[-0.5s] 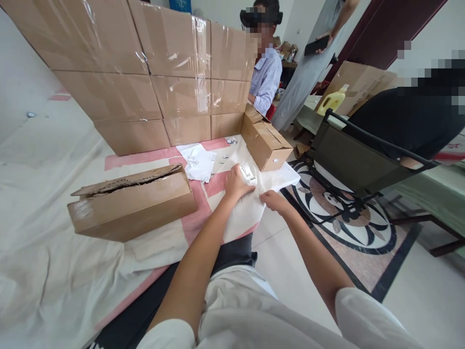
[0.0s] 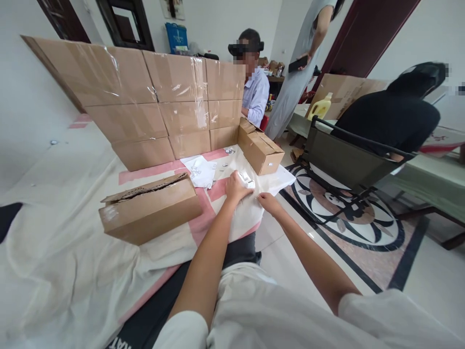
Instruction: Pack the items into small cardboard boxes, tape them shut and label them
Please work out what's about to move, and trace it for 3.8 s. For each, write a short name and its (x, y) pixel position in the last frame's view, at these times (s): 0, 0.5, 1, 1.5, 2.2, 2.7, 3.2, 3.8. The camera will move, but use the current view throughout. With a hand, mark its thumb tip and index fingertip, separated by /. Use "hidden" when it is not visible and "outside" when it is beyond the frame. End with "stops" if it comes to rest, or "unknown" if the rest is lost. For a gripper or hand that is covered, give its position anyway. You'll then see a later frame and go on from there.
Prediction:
strip of clear tape: (255, 192) (254, 196) (251, 202) (214, 216) (144, 207) (141, 198) (135, 194) (140, 193)
left hand: (252, 191)/(239, 172) (251, 191)/(236, 171) (244, 182)/(237, 176) (213, 210)/(219, 213) (145, 201)/(146, 205) (155, 199)/(152, 198) (155, 197)/(138, 181) (153, 199)/(139, 182)

